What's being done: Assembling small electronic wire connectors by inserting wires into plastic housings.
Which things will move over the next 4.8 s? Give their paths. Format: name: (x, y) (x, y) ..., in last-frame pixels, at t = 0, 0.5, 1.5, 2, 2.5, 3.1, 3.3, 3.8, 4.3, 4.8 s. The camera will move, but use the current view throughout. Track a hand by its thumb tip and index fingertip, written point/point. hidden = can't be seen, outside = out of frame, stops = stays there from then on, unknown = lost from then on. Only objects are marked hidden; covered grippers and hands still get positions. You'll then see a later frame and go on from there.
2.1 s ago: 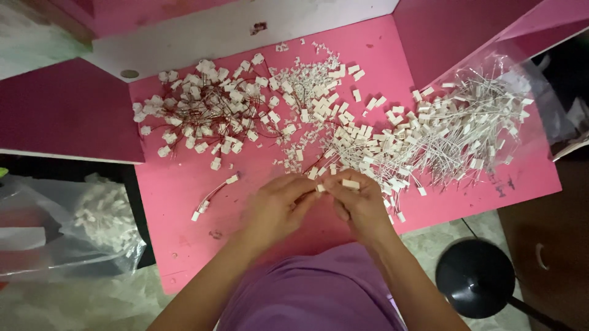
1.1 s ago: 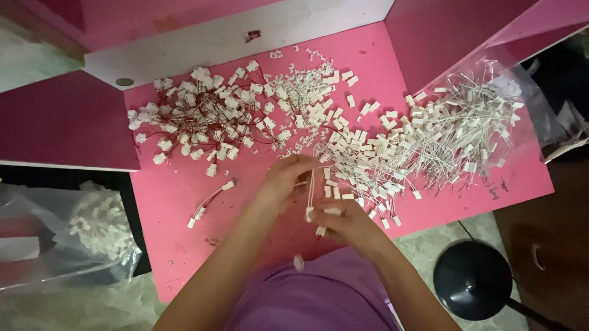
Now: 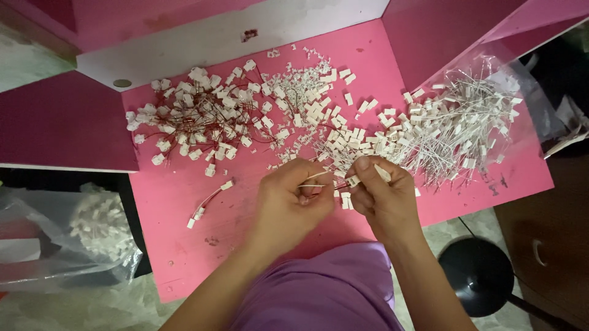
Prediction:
red-wired white connector: (329, 190) (324, 188) (314, 188) (305, 188) (320, 186) (322, 186) (321, 187) (305, 207) (310, 218) (307, 195)
white-wired white connector: (315, 180) (320, 180) (316, 183) (315, 184) (322, 183) (324, 183) (323, 186) (296, 209) (305, 222) (308, 199)
white rectangular plastic housing: (382, 172) (374, 173) (362, 179) (370, 177) (374, 175) (361, 180) (356, 180) (353, 190) (344, 197) (335, 191)
left hand: (328, 190)/(327, 183) (333, 186)/(330, 175) (321, 190)/(317, 187) (324, 185)/(330, 174) (320, 193)/(320, 183) (322, 188)/(320, 179) (318, 190)/(317, 179) (286, 165)/(292, 154) (279, 175)/(275, 173) (306, 185)/(310, 177)
right hand: (365, 161)/(355, 176) (355, 162)/(348, 172) (339, 171)/(337, 185) (352, 169)/(343, 173) (357, 165)/(343, 174) (341, 167)/(333, 177) (337, 169)/(331, 185) (335, 185)/(333, 194) (324, 198)/(328, 207) (313, 189)/(307, 192)

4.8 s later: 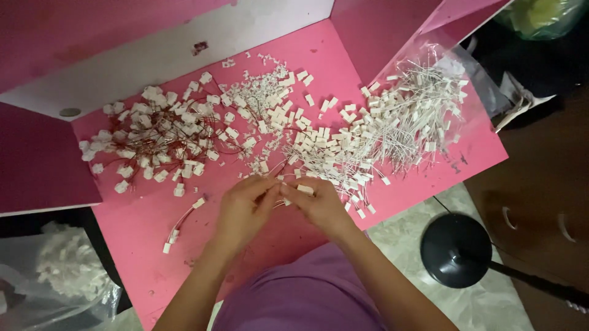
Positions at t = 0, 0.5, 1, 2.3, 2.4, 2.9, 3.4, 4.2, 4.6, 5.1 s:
red-wired white connector: (279, 198) (274, 199) (289, 193) (185, 221) stops
white-wired white connector: (281, 201) (277, 197) (290, 191) (182, 225) stops
red-wired white connector: hidden hidden hidden hidden hidden hidden (316, 209) (311, 202) (294, 202) (289, 219)
red-wired white connector: hidden hidden hidden hidden hidden hidden (285, 194) (279, 209) (279, 209) hidden
white rectangular plastic housing: (306, 189) (316, 186) (320, 184) (197, 203) stops
white rectangular plastic housing: hidden hidden hidden hidden hidden hidden hidden (333, 197) (318, 209) (343, 181)
left hand: (275, 188)/(278, 180) (286, 201)/(290, 185) (290, 198)/(291, 186) (283, 181)/(278, 167) (288, 183)/(278, 167) (294, 179)/(284, 177) (286, 170)/(294, 184) (289, 186)/(288, 174) (285, 171)/(292, 170) (299, 194)/(305, 189)
right hand: (283, 190)/(279, 194) (298, 186)/(296, 190) (302, 177)/(302, 182) (299, 194)/(299, 200) (301, 192)/(300, 195) (300, 185)/(295, 191) (312, 194)/(310, 206) (311, 189)/(304, 193) (297, 203)/(293, 197) (312, 175)/(305, 179)

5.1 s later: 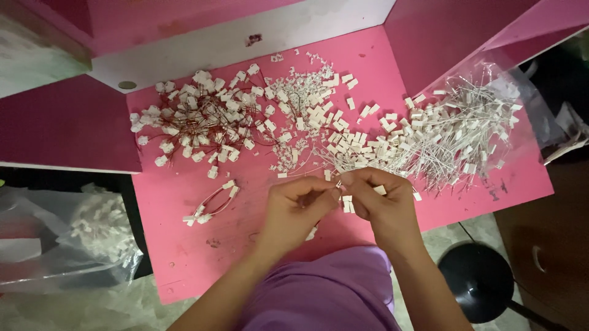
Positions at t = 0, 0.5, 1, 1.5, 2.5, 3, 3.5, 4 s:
red-wired white connector: (318, 219) (329, 196) (312, 221) (304, 218) (305, 216) (303, 218) (302, 222) (305, 217)
white rectangular plastic housing: (379, 189) (373, 194) (369, 191) (362, 191) (356, 226) (357, 233) (360, 217) (364, 200)
left hand: (332, 196)/(337, 192) (327, 194)/(333, 195) (332, 199)/(331, 201) (315, 194)/(319, 198) (311, 195)/(314, 201) (316, 206)/(313, 211) (313, 203)/(314, 210) (314, 201)/(311, 208)
right hand: (348, 178)/(340, 182) (346, 181)/(340, 181) (342, 181)/(338, 185) (337, 179)/(331, 185) (334, 199)/(321, 187) (340, 194)/(331, 186) (343, 186)/(330, 182) (336, 188)/(333, 181)

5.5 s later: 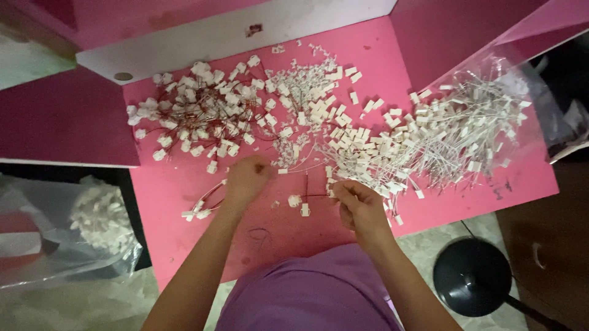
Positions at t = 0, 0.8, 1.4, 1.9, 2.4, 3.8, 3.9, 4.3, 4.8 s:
red-wired white connector: (310, 197) (295, 216) (312, 192) (311, 195) (313, 196) (307, 203) (306, 204) (306, 205) (311, 206)
white rectangular plastic housing: hidden hidden (327, 198) (327, 204) (325, 208) (354, 197) (352, 200) hidden hidden
left hand: (270, 168)/(270, 165) (273, 174)/(270, 170) (315, 190)/(321, 179) (315, 198)/(318, 187) (312, 201)/(316, 197) (319, 207)/(317, 195) (320, 208)/(315, 198) (319, 209)/(315, 198) (314, 209)/(310, 203)
right hand: (338, 189)/(334, 191) (313, 195)/(313, 204) (329, 188)/(330, 194) (327, 194)/(322, 202) (322, 200)/(317, 200) (331, 191)/(327, 193) (331, 192)/(327, 196) (334, 194)/(328, 208) (330, 194)/(328, 213)

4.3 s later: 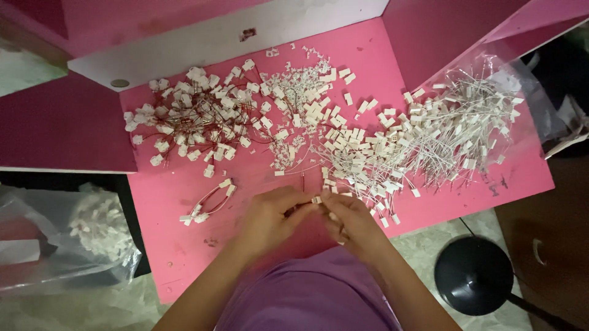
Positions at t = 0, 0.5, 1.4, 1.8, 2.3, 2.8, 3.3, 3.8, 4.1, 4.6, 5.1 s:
red-wired white connector: (302, 204) (307, 205) (305, 227) (296, 227) (315, 221) (316, 220) (310, 223) (303, 219) (314, 200) (304, 212) (299, 217)
white-wired white connector: (296, 171) (296, 171) (295, 169) (303, 179) (299, 203) (294, 226) (299, 226) (293, 227) (317, 195) stops
left hand: (315, 208)/(311, 197) (310, 208)/(306, 202) (284, 179)/(279, 176) (303, 191)/(303, 190) (310, 176)/(318, 180) (326, 198)/(328, 209) (322, 198)/(328, 205) (318, 202)/(320, 209) (307, 203)/(302, 209) (308, 205)/(294, 211) (302, 197)/(295, 205)
right hand: (330, 192)/(324, 206) (326, 193)/(324, 212) (318, 201)/(316, 209) (316, 192)/(311, 199) (323, 198)/(319, 199) (341, 176)/(332, 174) (338, 179)/(333, 186) (332, 183)/(328, 188) (341, 178)/(334, 182) (341, 184)/(326, 184) (338, 186)/(326, 190)

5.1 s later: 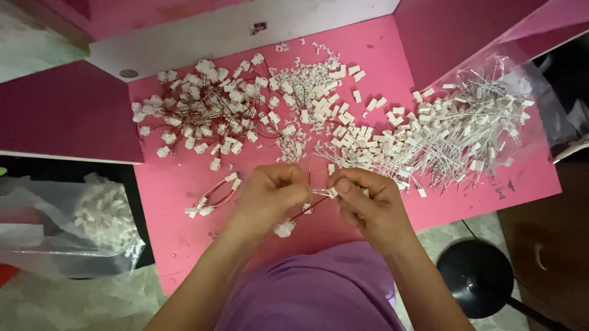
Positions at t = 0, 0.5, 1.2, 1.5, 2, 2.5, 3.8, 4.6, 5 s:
red-wired white connector: (302, 213) (318, 186) (315, 193) (312, 192) (306, 194) (306, 193) (302, 198) (300, 185) (310, 185)
white-wired white connector: (318, 191) (318, 182) (316, 190) (314, 189) (302, 194) (301, 195) (305, 184) (299, 183) (312, 182)
white rectangular plastic housing: (365, 192) (366, 193) (359, 196) (353, 197) (352, 198) (352, 197) (338, 192) hidden hidden
left hand: (305, 193)/(299, 201) (310, 193)/(305, 200) (311, 195)/(306, 201) (313, 195)/(303, 203) (313, 194)/(306, 201) (312, 195)/(303, 201) (312, 184)/(318, 176) (313, 186)/(317, 170) (319, 186)/(322, 170)
right hand: (342, 182)/(330, 186) (344, 177)/(332, 172) (334, 181)/(324, 179) (326, 184)/(317, 182) (324, 184)/(318, 181) (328, 184)/(319, 184) (324, 177)/(322, 184) (330, 170)/(328, 172) (331, 167)/(334, 177)

